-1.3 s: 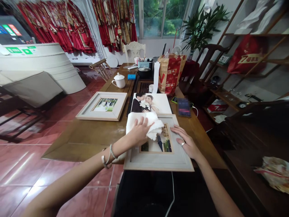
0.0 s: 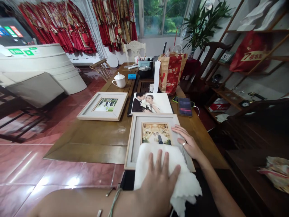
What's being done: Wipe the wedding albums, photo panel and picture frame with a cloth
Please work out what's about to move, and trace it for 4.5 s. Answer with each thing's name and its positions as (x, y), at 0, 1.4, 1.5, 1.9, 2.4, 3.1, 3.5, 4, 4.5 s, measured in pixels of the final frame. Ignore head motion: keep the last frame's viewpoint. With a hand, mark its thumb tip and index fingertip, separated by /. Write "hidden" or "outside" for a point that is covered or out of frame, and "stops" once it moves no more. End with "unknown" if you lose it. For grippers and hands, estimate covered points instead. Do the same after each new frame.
white cleaning cloth: (165, 175) (172, 168) (173, 168) (144, 138) (135, 134) (149, 152) (139, 118) (147, 161) (141, 122)
left hand: (171, 199)/(179, 167) (175, 184)/(184, 162) (178, 185)/(185, 164) (145, 148)/(152, 133) (133, 143)/(143, 127) (151, 161)/(159, 145) (140, 128)/(146, 114) (146, 178)/(159, 153) (140, 132)/(149, 116)

